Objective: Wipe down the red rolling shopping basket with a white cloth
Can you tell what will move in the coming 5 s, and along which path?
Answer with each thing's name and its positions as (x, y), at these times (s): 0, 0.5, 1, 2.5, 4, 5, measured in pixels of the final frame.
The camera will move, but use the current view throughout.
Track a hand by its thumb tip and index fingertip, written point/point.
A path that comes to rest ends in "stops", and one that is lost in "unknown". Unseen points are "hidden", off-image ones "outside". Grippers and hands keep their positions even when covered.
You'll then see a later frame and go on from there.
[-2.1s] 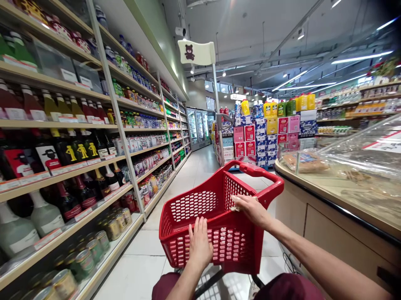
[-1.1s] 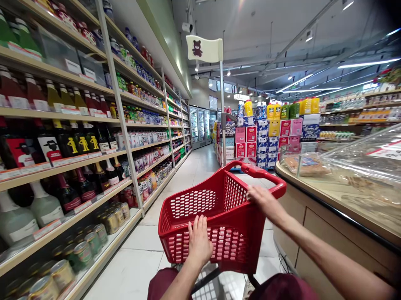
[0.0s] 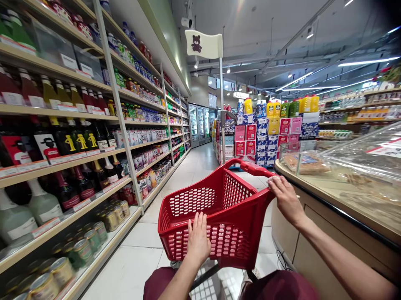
red rolling shopping basket: (216, 213) (215, 211) (217, 214) (222, 221) (216, 214) (216, 214)
white cloth: (272, 181) (265, 194) (242, 222) (177, 250) (221, 205) (234, 199)
left hand: (206, 241)/(205, 216) (206, 241)/(205, 215) (201, 248)/(205, 220) (154, 265)/(153, 239) (199, 245)/(200, 219) (199, 246)/(201, 219)
right hand: (273, 196)/(261, 183) (274, 218)/(263, 205) (246, 229)/(235, 218) (169, 263)/(162, 255) (229, 213)/(220, 205) (242, 208)/(231, 200)

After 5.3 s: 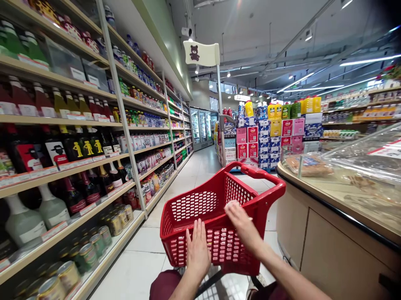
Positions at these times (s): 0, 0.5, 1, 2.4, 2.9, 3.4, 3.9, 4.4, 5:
white cloth: (230, 207) (206, 220) (191, 225) (218, 238) (240, 212) (252, 228) (243, 198) (247, 198) (236, 201)
left hand: (203, 249)/(203, 223) (188, 253)/(187, 227) (172, 259)/(170, 234) (196, 254)/(197, 228) (214, 246)/(216, 220) (217, 242)/(219, 218) (213, 244)/(215, 218) stops
right hand: (238, 216)/(227, 206) (215, 228)/(205, 218) (199, 237)/(188, 228) (222, 248)/(212, 237) (247, 237)/(236, 224) (262, 233)/(248, 220) (254, 203)/(245, 196) (254, 205)/(244, 198) (241, 210)/(232, 201)

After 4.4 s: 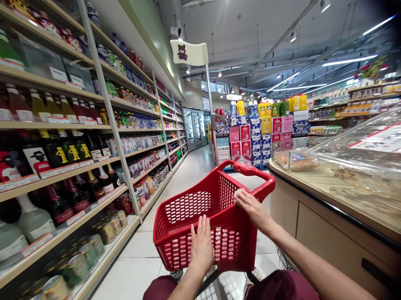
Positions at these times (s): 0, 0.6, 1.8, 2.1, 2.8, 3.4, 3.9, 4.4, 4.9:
red rolling shopping basket: (210, 217) (210, 218) (212, 219) (213, 218) (213, 218) (210, 212) (215, 210) (217, 207) (211, 208)
white cloth: (239, 196) (228, 200) (208, 212) (224, 202) (209, 209) (216, 218) (223, 227) (231, 224) (239, 221)
left hand: (207, 244)/(208, 219) (209, 244)/(208, 219) (202, 249)/(202, 223) (192, 248)/(189, 223) (183, 250)/(181, 225) (189, 253)/(185, 228) (211, 259)/(206, 233) (211, 254)/(209, 228) (210, 258)/(209, 230)
right hand: (246, 203)/(236, 197) (234, 208)/(225, 200) (215, 220)/(204, 213) (225, 211)/(216, 201) (217, 217)/(206, 208) (211, 214)/(204, 208) (219, 230)/(209, 222) unknown

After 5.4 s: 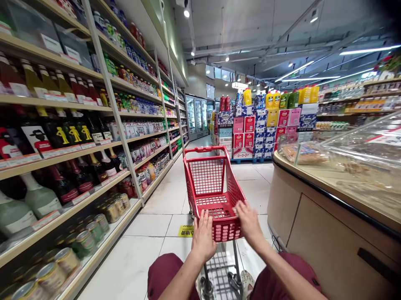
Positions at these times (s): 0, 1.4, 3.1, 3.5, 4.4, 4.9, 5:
red rolling shopping basket: (212, 195) (216, 197) (222, 186) (222, 189) (222, 195) stops
white cloth: (237, 209) (217, 220) (245, 216) (240, 203) (248, 242) (248, 213) (246, 211)
left hand: (213, 242)/(212, 216) (198, 253)/(198, 223) (220, 228)/(225, 212) unknown
right hand: (235, 218)/(228, 207) (224, 236)/(213, 227) (247, 236)/(240, 227) (245, 224)/(239, 218) (255, 249)/(243, 236) (253, 236)/(245, 222) (246, 226)/(239, 212)

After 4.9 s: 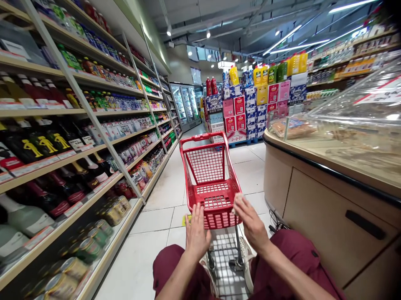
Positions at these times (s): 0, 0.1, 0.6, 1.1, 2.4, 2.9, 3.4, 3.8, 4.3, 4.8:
white cloth: (238, 199) (236, 197) (221, 202) (213, 204) (228, 200) (233, 201) (221, 203) (226, 201) (208, 218) (200, 213)
left hand: (204, 231)/(203, 208) (201, 229)/(199, 207) (200, 233)/(199, 208) (201, 236)/(199, 210) (200, 231)/(199, 208) (202, 236)/(202, 211) (203, 236)/(202, 211) (205, 233)/(202, 209) (206, 216)/(211, 205) (207, 217)/(209, 205)
right hand: (245, 220)/(236, 209) (237, 212)/(229, 200) (230, 214)/(218, 203) (227, 217)/(213, 205) (232, 214)/(220, 201) (234, 215)/(222, 201) (227, 217)/(217, 204) (230, 214)/(224, 200) (244, 211)/(245, 196) (236, 214)/(234, 199)

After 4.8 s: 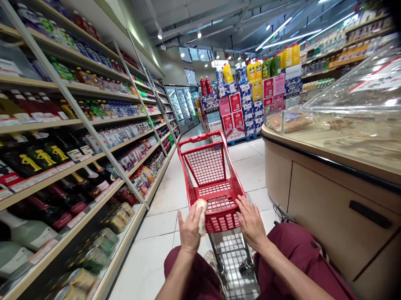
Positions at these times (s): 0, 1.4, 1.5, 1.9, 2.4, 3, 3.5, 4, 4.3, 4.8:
white cloth: (201, 215) (209, 215) (220, 216) (234, 201) (209, 203) (232, 195) (211, 205) (217, 201) (210, 205) (216, 202)
left hand: (208, 218)/(210, 205) (212, 222)/(214, 213) (216, 222)/(218, 210) (209, 225)/(207, 205) (202, 227)/(204, 207) (201, 229)/(200, 208) stops
right hand: (238, 213)/(235, 198) (239, 220)/(234, 205) (230, 221)/(225, 208) (236, 207)/(235, 194) (223, 212)/(210, 204) (233, 211)/(223, 199) (225, 216)/(214, 205) (225, 215)/(215, 203) (223, 217)/(212, 206) (227, 217)/(216, 205)

